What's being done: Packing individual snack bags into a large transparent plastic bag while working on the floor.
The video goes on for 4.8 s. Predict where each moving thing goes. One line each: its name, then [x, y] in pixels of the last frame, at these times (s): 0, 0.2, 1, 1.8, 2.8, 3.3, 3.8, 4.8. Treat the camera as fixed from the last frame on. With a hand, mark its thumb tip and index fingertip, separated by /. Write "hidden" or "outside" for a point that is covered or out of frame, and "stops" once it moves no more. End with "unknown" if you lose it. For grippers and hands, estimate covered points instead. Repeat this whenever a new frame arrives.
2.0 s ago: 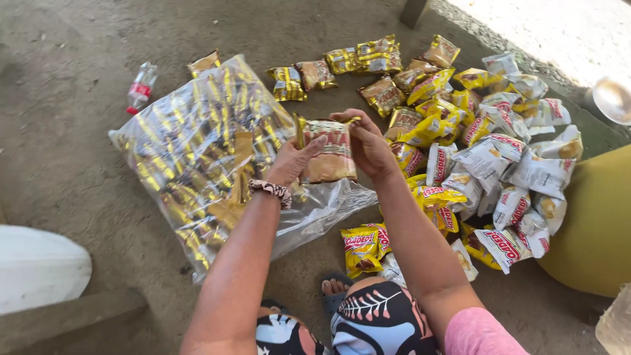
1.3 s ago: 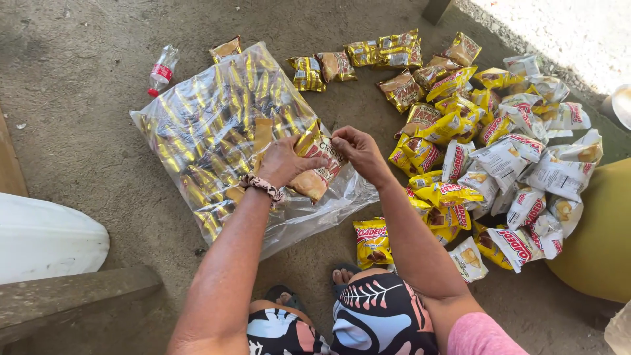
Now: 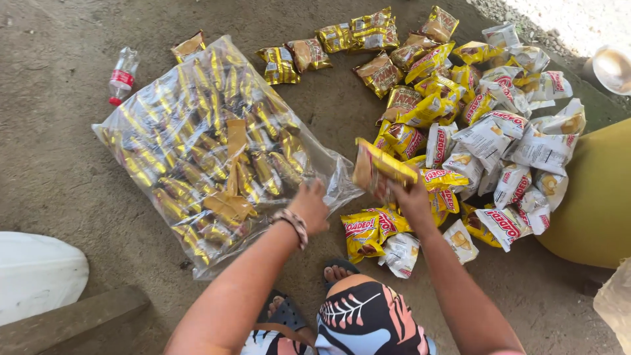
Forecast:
large transparent plastic bag of snacks: [212, 158] [215, 159] [222, 153] [224, 151] [225, 157] stops
gold and brown snack packet: [380, 170] [389, 212] [331, 180] [318, 162] [308, 150] [312, 146] stops
gold and brown snack packet: [400, 103] [400, 103] [400, 103] [400, 103] [400, 103] [400, 103] [406, 101] [371, 116]
left hand: [329, 221]/[323, 211] [326, 224]/[324, 209] [324, 218]/[330, 198] [319, 216]/[330, 197] [317, 225]/[330, 201] [318, 223]/[333, 203] [321, 212]/[327, 217] [342, 167]/[318, 120]
right hand: [390, 183]/[395, 168] [394, 229]/[402, 215] [337, 204]/[344, 187] [332, 182]/[320, 177] [303, 165]/[304, 148] [320, 194]/[319, 178] [385, 128]/[381, 121] [390, 106]/[387, 99]

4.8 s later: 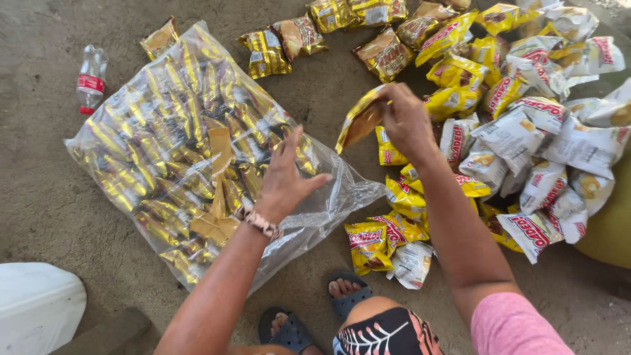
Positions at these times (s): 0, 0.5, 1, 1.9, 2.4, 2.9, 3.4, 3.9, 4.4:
gold and brown snack packet: [363, 116] [300, 165] [294, 180] [387, 171] [373, 246] [319, 178] [324, 161] [313, 153] [321, 150]
left hand: [330, 181]/[298, 125] [294, 174]/[290, 155] [287, 173]/[281, 162] [300, 207]/[280, 191] [341, 197]/[340, 180] [345, 200]/[347, 193] [349, 206]/[354, 200] [356, 208]/[362, 202] [307, 145]/[309, 125]
right hand: [386, 102]/[382, 94] [351, 145]/[347, 130] [334, 153]/[315, 149] [398, 184]/[397, 170] [387, 242]/[381, 237] [325, 209]/[327, 193] [320, 196]/[322, 189] [304, 182]/[303, 165] [317, 173]/[318, 151]

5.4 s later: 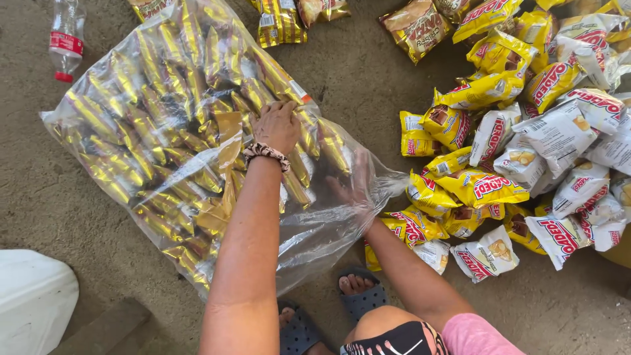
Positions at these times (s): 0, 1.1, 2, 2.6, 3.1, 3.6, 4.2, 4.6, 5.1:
large transparent plastic bag of snacks: [205, 143] [214, 147] [213, 146] [212, 148] [210, 150] [217, 144] [217, 153] [217, 161] [230, 148]
left hand: [292, 118]/[291, 105] [275, 149]/[271, 124] [305, 160]/[297, 134] [314, 151]/[304, 127] [311, 141]/[301, 129] [352, 152]/[344, 117] [380, 180]/[384, 179] [248, 227]/[252, 211] [236, 269]/[219, 251]
right hand: [329, 181]/[352, 150] [316, 198]/[326, 182] [316, 167]/[319, 142] [327, 166]/[325, 151] [339, 192]/[341, 178] [356, 180]/[362, 168] [360, 172]/[371, 176] [381, 225]/[379, 207] [349, 178]/[369, 143]

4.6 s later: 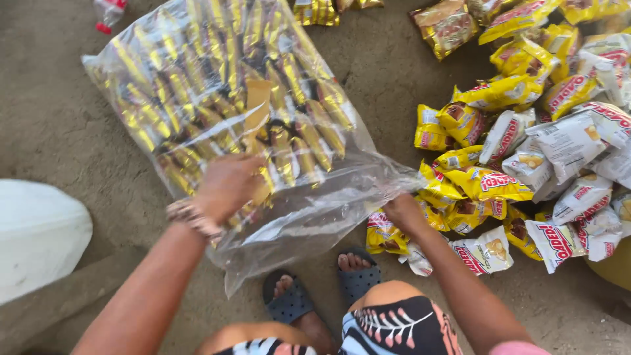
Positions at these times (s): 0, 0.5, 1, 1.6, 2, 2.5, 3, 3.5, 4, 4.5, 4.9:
large transparent plastic bag of snacks: [237, 113] [247, 108] [260, 103] [251, 107] [253, 104] [235, 115] [240, 118] [240, 121] [235, 119] [235, 123] [237, 118]
left hand: [258, 178]/[263, 164] [236, 227]/[220, 211] [244, 213]/[242, 215] [253, 232]/[254, 225] [256, 233]/[258, 227] [255, 265]/[261, 258] [239, 269]/[231, 260] [254, 256]/[232, 249] [242, 247]/[236, 243] [224, 265]/[225, 260] [238, 237]/[243, 237]
right hand: [379, 201]/[378, 186] [353, 155]/[376, 126] [360, 145]/[361, 143] [263, 214]/[260, 214] [250, 227]/[255, 226] [256, 228]/[229, 232] [237, 254]/[238, 249] [220, 239]/[224, 239] [221, 228]/[225, 233] [242, 254]/[234, 250] [229, 250]/[218, 249]

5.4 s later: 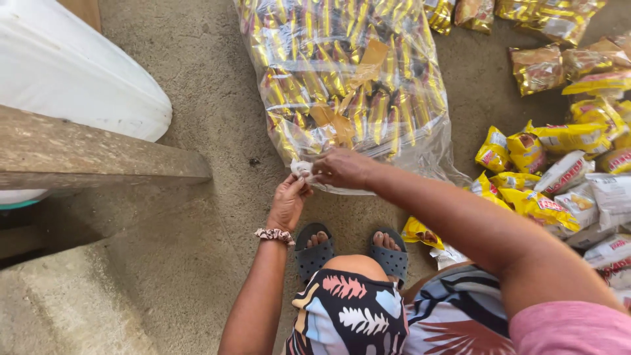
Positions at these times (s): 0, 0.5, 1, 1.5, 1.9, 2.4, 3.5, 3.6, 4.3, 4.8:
large transparent plastic bag of snacks: [345, 74] [345, 71] [346, 68] [344, 65] [340, 70] [344, 73] [340, 70] [333, 71] [328, 80] [345, 78]
left hand: [302, 181]/[305, 174] [298, 180]/[297, 172] [283, 189]/[283, 187] [292, 174]/[299, 170] [293, 174]/[295, 172] [291, 176]/[295, 179] [290, 178]/[290, 178] [285, 181]/[284, 181] [405, 179]/[408, 172] [403, 175]/[431, 165]
right hand: [313, 180]/[314, 173] [308, 172]/[310, 170] [330, 164]/[331, 165] [289, 177]/[296, 176] [283, 170]/[283, 170] [295, 176]/[294, 172] [307, 172]/[304, 168] [310, 173]/[307, 171] [440, 201]/[450, 192] [457, 191]/[455, 185]

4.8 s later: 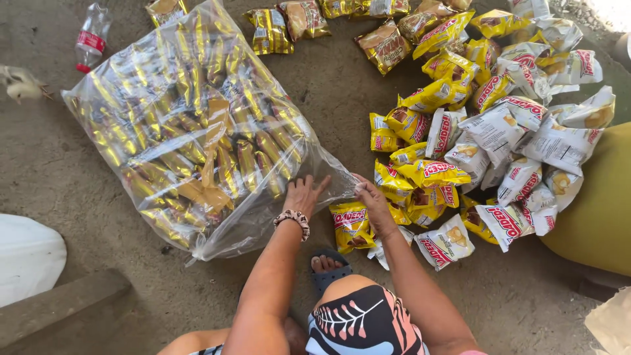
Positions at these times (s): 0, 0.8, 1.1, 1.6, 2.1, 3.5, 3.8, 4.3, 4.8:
left hand: [306, 195]/[327, 174] [293, 187]/[302, 167] [317, 193]/[322, 188] [339, 186]/[349, 167] [327, 190]/[330, 188] [317, 173]/[318, 171] [320, 170]/[320, 170] [310, 182]/[306, 181] [321, 174]/[321, 175]
right hand: [356, 190]/[351, 186] [353, 188]/[350, 186] [339, 184]/[336, 176] [361, 159]/[361, 162] [334, 179]/[336, 161] [329, 188]/[325, 181] [330, 200]/[338, 191] [323, 222]/[320, 212] [328, 161]/[329, 160]

